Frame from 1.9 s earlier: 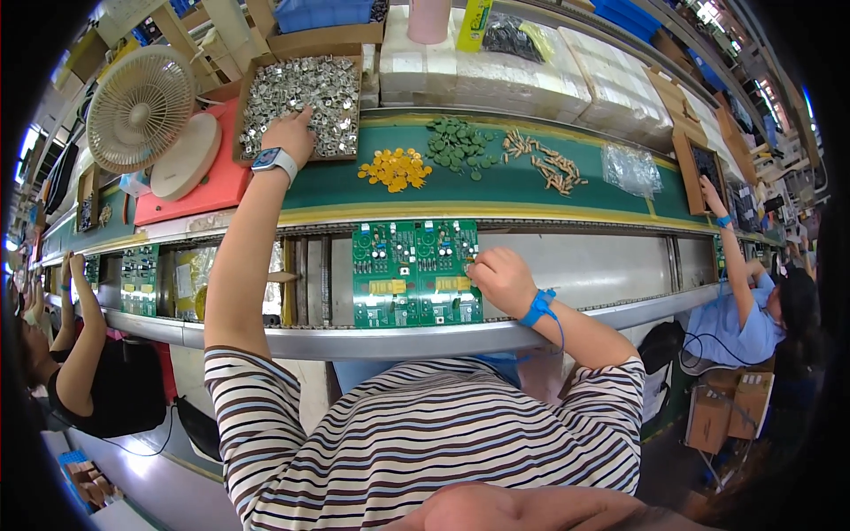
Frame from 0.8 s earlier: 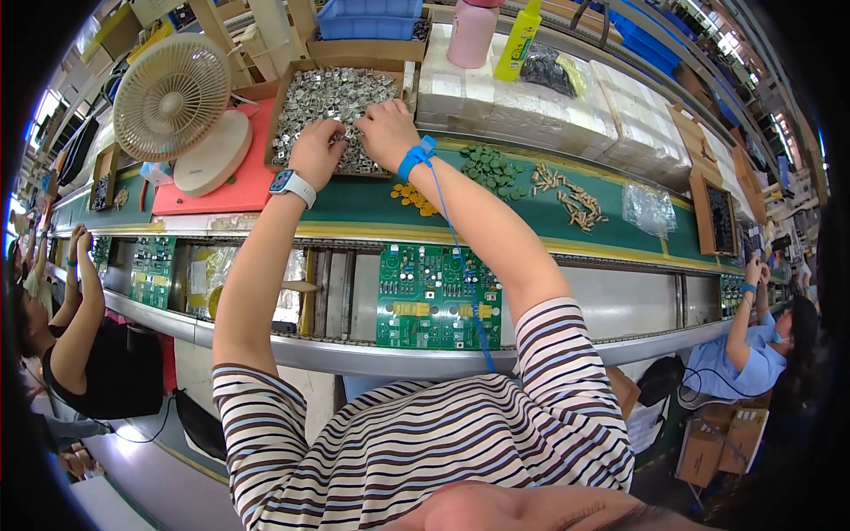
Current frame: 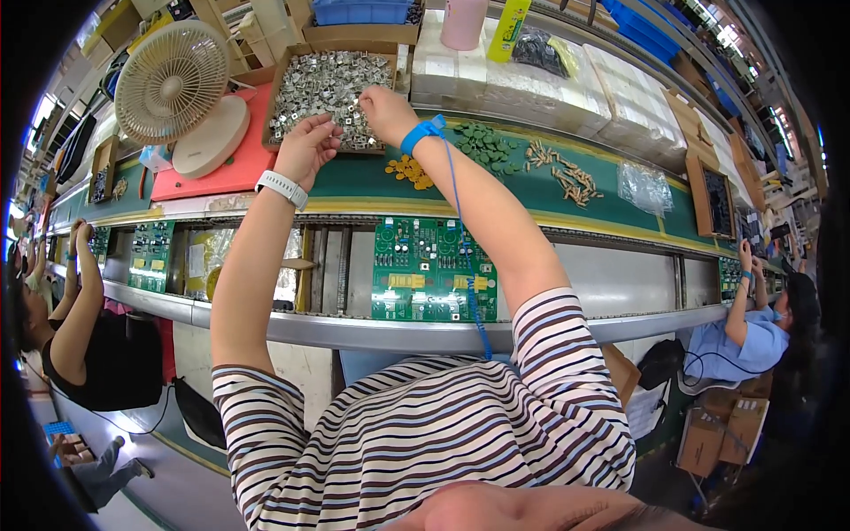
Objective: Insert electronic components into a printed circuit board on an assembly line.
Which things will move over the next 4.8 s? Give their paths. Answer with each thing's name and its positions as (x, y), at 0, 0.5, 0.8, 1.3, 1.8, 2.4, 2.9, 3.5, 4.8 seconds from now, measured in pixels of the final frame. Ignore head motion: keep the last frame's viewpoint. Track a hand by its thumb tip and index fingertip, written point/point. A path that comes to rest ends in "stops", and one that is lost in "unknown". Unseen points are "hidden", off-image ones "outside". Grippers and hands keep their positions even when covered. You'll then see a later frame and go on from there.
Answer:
green circuit board: (434, 269) (434, 269) (434, 269) (434, 269) (434, 269) (434, 269) (434, 269) (434, 269) (450, 261)
small metal terminal: (337, 130) (399, 295) hidden hidden hidden hidden hidden hidden hidden
small metal terminal: (360, 101) (377, 163) (462, 277) (475, 313) (476, 313) (475, 317) hidden hidden hidden
left hand: (325, 123)/(330, 119) (393, 299)/(397, 287) (416, 323)/(419, 314) (406, 323)/(415, 316) (406, 321)/(414, 315) (405, 323)/(412, 315) (386, 314)/(389, 310) (386, 313)/(393, 299) (190, 263)/(152, 248)
right hand: (360, 104)/(360, 103) (387, 167)/(382, 163) (471, 287)/(466, 273) (478, 321)/(483, 316) (480, 320)/(487, 315) (478, 325)/(483, 320) (464, 333)/(471, 327) (448, 320)/(450, 313) (382, 315)/(388, 307)

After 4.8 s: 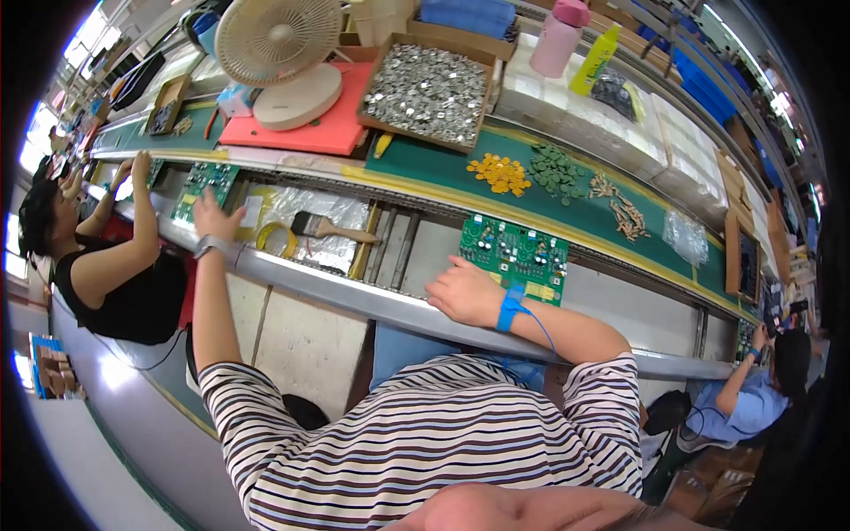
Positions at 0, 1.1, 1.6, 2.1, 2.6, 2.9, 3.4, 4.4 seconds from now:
green circuit board: (513, 262) (701, 326) stops
green circuit board: (205, 192) (281, 210) (437, 248) (468, 262) stops
left hand: (243, 211)/(208, 186) (298, 252)/(270, 213) (447, 334)/(455, 282) (490, 188)/(486, 181) (486, 186)/(482, 180) (464, 213)/(464, 207) (442, 239)/(442, 235) (451, 247)/(449, 244)
right hand: (433, 301)/(438, 296) (627, 252)/(627, 244) (513, 193)/(515, 188) (520, 190)/(522, 189) (516, 271)/(516, 265) stops

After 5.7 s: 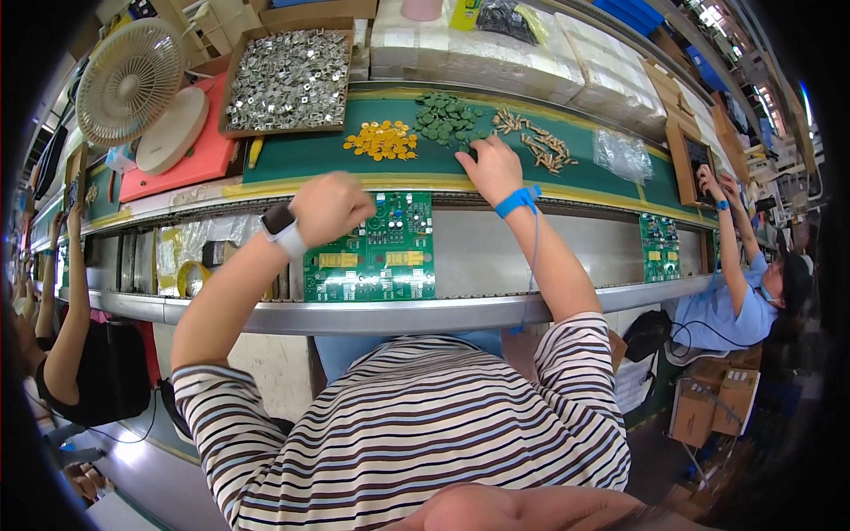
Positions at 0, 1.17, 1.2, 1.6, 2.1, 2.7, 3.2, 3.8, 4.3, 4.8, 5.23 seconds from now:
small beige resistor: hidden hidden hidden hidden hidden (548, 145) (561, 137) (421, 208) (334, 189) hidden hidden
small beige resistor: hidden hidden hidden hidden hidden hidden hidden hidden hidden (500, 134) (466, 158)
left hand: (370, 211)/(365, 207) (327, 248)/(328, 235) (324, 255)/(325, 243) (323, 283)/(325, 271) (334, 286)/(334, 275) (331, 284)/(333, 277) (347, 293)/(350, 277) (420, 218)/(424, 203) (331, 194)/(330, 188) (330, 209)/(329, 202) (327, 217)/(331, 208)
right hand: (462, 157)/(471, 152) (420, 274)/(413, 272) (420, 274)/(413, 271) (417, 282)/(416, 279) (455, 224)/(442, 208) (552, 147)/(553, 143) (562, 140)/(563, 133) (427, 211)/(420, 175) (490, 133)/(493, 134) (504, 144)/(499, 138) (475, 159)/(475, 155)

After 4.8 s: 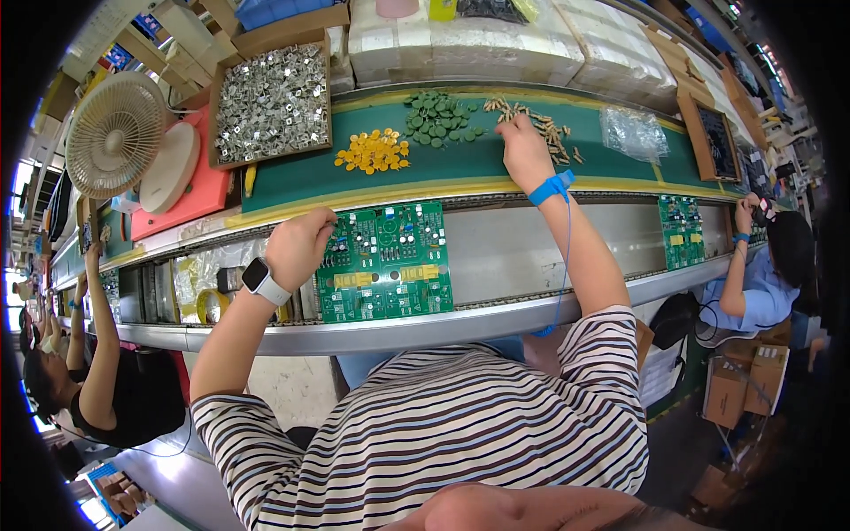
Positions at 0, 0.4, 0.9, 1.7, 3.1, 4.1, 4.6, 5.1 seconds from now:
small beige resistor: (499, 126) (463, 159) (445, 184) (442, 192) hidden hidden hidden hidden
left hand: (330, 230)/(328, 222) (329, 237)/(331, 227) (330, 237)/(330, 228) (329, 238)/(328, 230) (326, 226)/(321, 213) (326, 229)/(322, 213) (324, 226)/(319, 212) (280, 131)/(279, 119)
right hand: (506, 136)/(499, 131) (473, 159)/(472, 155) (451, 191)/(450, 184) (447, 197)/(448, 192) (421, 226)/(416, 219) (411, 224)/(407, 221) (407, 227)/(402, 224) (318, 114)/(317, 113)

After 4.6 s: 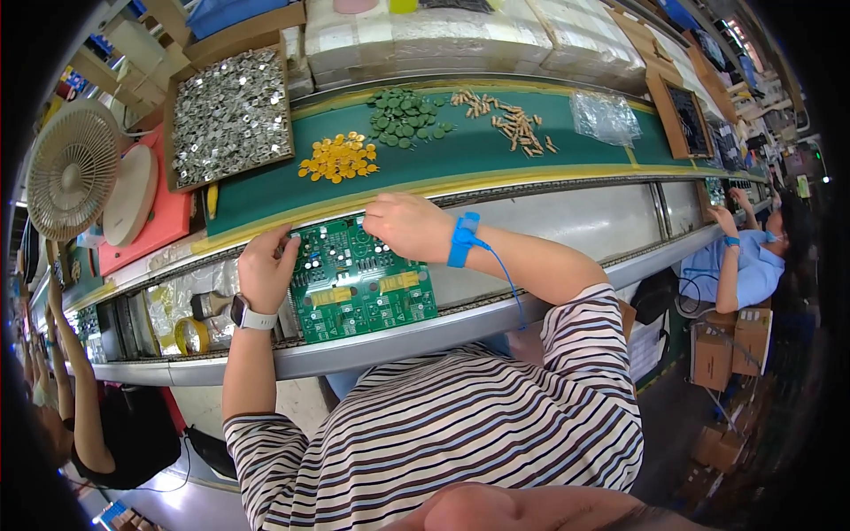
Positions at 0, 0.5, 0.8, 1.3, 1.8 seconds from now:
small metal terminal: hidden hidden hidden (243, 117) (261, 116)
left hand: (295, 241)/(289, 227) (241, 143)/(239, 130) (238, 139)/(238, 134) (222, 137)/(222, 126) (212, 136)/(212, 130)
right hand: (381, 234)/(376, 232) (279, 122)/(278, 121) (275, 122)/(277, 121) (250, 130)/(250, 124) (268, 118)/(259, 114)

